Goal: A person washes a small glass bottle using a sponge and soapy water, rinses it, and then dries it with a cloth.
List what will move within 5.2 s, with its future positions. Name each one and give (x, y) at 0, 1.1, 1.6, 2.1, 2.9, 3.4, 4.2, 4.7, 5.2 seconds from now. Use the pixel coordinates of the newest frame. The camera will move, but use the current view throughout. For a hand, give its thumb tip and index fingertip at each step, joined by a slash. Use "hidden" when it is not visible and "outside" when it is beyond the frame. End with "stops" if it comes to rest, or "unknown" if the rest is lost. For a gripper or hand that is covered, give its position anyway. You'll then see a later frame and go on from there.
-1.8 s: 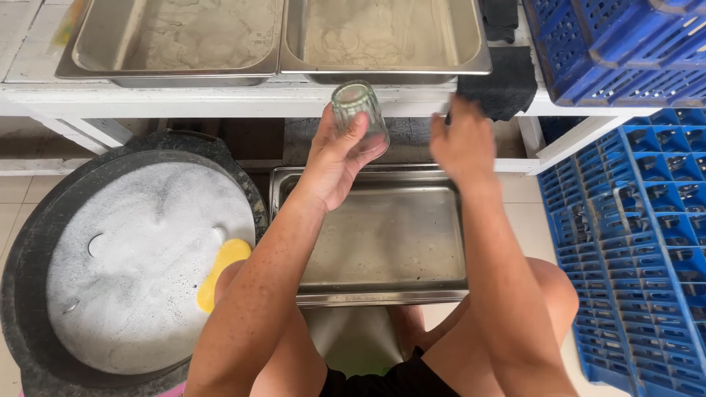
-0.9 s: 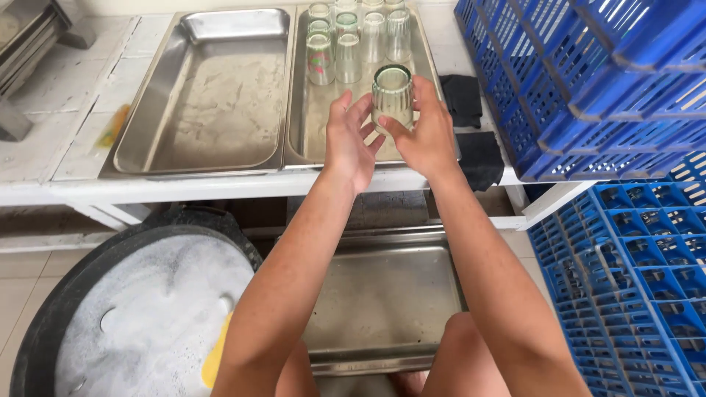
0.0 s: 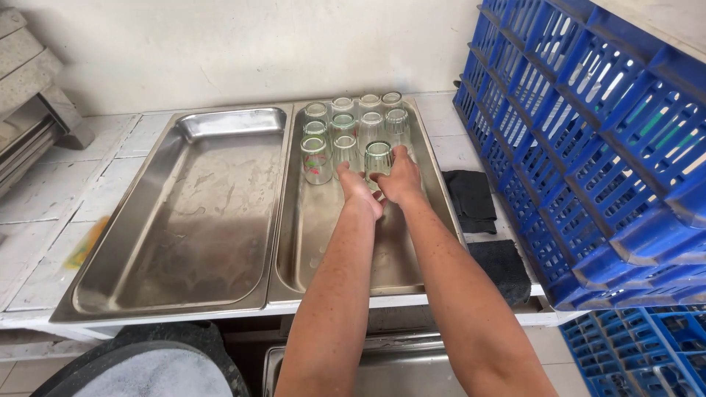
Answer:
left hand: (343, 161)/(361, 175) (342, 156)/(361, 163) (343, 160)/(362, 165) (347, 193)/(373, 194) outside outside outside outside outside
right hand: (369, 177)/(390, 160) (375, 169)/(392, 147) (371, 176)/(399, 156) (374, 200)/(383, 187) outside outside outside outside outside

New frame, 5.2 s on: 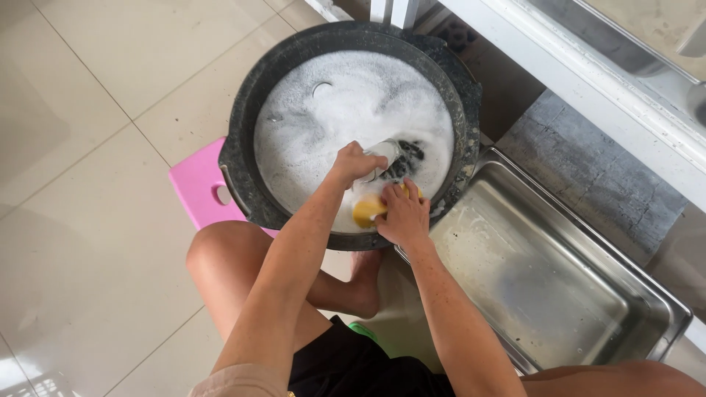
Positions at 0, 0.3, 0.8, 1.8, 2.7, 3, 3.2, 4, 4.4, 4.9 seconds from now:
small clear glass: (378, 159) (363, 148) (379, 111) (367, 62) (380, 81) (387, 76) (383, 66) (391, 87) stops
yellow sponge: (381, 205) (381, 190) (414, 153) (401, 114) (401, 117) (401, 106) (384, 108) (394, 106) (395, 109) (393, 102)
left hand: (394, 167)/(362, 155) (375, 154)/(347, 143) (396, 113)/(352, 81) (383, 54)/(339, 52) (401, 86)/(361, 61) (403, 72)/(368, 58) (390, 63)/(353, 50) (407, 76)/(383, 81) (407, 76)/(388, 72) (408, 80)/(389, 82)
right hand: (382, 219)/(385, 204) (380, 199)/(386, 192) (410, 152)/(422, 149) (390, 129)/(418, 92) (393, 126)/(402, 108) (392, 118)/(393, 117) (375, 138)/(391, 99) (397, 136)/(400, 108) (393, 139)/(395, 114) (389, 134)/(393, 107)

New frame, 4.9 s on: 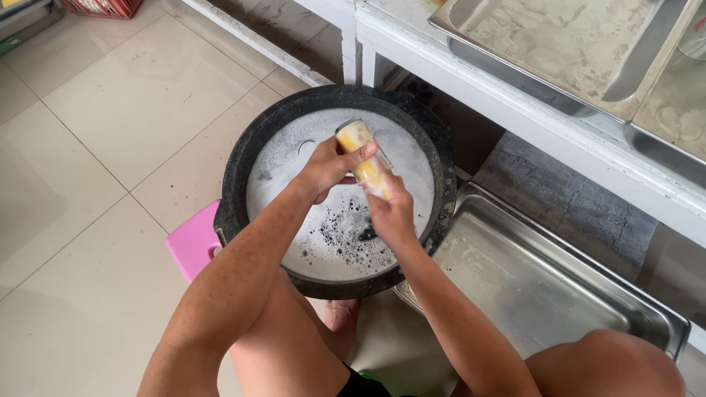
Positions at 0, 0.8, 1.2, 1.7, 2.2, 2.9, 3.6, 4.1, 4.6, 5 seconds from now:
small clear glass: (363, 151) (366, 145) (363, 153) (367, 147) (359, 149) (349, 181) (349, 167) (352, 143) (341, 168) (349, 167)
yellow sponge: (367, 167) (368, 166) (366, 165) (369, 162) (361, 174) (374, 150) (379, 151) (344, 179) (368, 163) (379, 153)
left hand: (378, 146)/(363, 145) (372, 145)/(361, 132) (376, 150)/(355, 145) (379, 147)/(361, 137) (380, 151)/(361, 143) (356, 158)/(371, 170) (349, 136)/(360, 149) (342, 131)/(364, 149) (350, 145)/(364, 156) (362, 197)/(366, 166)
right hand: (369, 191)/(370, 166) (370, 188)/(368, 167) (368, 190)/(368, 167) (366, 194)/(368, 170) (362, 187)/(358, 179) (365, 172)/(384, 136) (375, 172)/(392, 133) (348, 207)/(348, 170) (374, 183)/(376, 149) (382, 170)/(380, 150)

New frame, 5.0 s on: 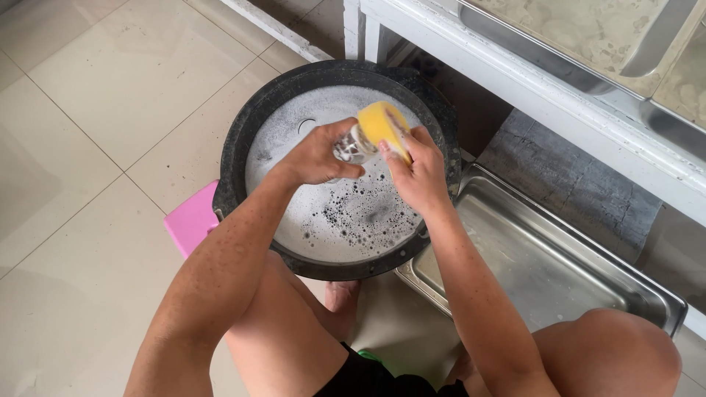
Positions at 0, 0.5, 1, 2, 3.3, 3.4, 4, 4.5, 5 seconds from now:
small clear glass: (353, 146) (351, 144) (342, 132) (351, 135) (343, 130) (342, 128) (341, 145) (345, 136) (352, 153)
yellow sponge: (385, 130) (379, 132) (363, 141) (355, 158) (364, 155) (363, 149) (368, 135) (357, 161) (381, 145)
left hand: (366, 176)/(370, 144) (363, 165)/(364, 132) (341, 104)/(355, 121) (341, 111)/(360, 139) (345, 110)/(360, 126) (342, 106)/(357, 124) (338, 102)/(368, 136) (338, 107)/(361, 131) (363, 184)/(369, 155)
right hand: (388, 149)/(386, 127) (391, 154)/(381, 139) (373, 170)/(362, 143) (366, 181)/(355, 147) (374, 183)/(362, 149) (372, 174)/(364, 137) (379, 165)/(365, 132) (371, 180)/(354, 153) (378, 156)/(373, 140)

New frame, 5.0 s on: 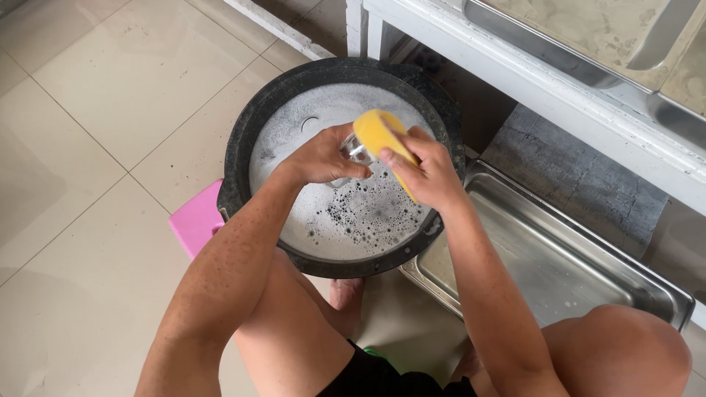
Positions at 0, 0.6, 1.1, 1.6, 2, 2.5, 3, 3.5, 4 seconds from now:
small clear glass: (356, 149) (328, 104) (341, 110) (357, 113) (368, 114) (364, 116) (367, 117) (368, 117) (331, 100)
yellow sponge: (386, 141) (359, 147) (370, 137) (369, 138) (369, 142) (363, 143) (363, 139) (365, 134) (344, 154)
left hand: (368, 180)/(374, 151) (327, 89)/(314, 89) (357, 94)/(333, 102) (367, 100)/(341, 92) (373, 113)/(357, 83) (378, 105)/(370, 94) (383, 116)/(367, 107) (378, 104)/(357, 107) (347, 82)/(339, 88)
right hand: (383, 152)/(378, 136) (366, 166)/(359, 140) (376, 157)/(375, 152) (372, 169)/(372, 135) (367, 178)/(368, 145) (357, 176)/(361, 141) (359, 173)/(363, 132) (363, 173)/(362, 133) (342, 192)/(341, 150)

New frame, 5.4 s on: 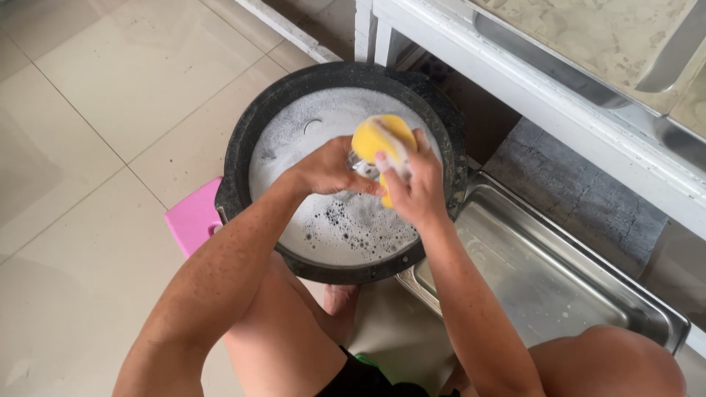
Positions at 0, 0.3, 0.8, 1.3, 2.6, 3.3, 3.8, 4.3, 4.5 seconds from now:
small clear glass: (366, 163) (365, 157) (352, 137) (366, 156) (505, 296) (478, 307) (483, 311) stops
yellow sponge: (384, 147) (392, 145) (379, 188) (367, 235) stops
left hand: (388, 191)/(387, 159) (372, 185)/(377, 156) (379, 139)/(367, 119) (378, 151)/(365, 129) (505, 282)/(494, 273) (506, 300)/(466, 280) (504, 292)/(469, 283) (500, 289)/(465, 284) (497, 291)/(465, 279)
right hand: (381, 151)/(379, 134) (389, 145)/(390, 138) (374, 187)/(382, 176) (354, 209)/(371, 175) (532, 298)/(528, 289) (500, 299)/(499, 296) (503, 301)/(507, 301) (505, 300)/(498, 295) (515, 300)/(504, 300)

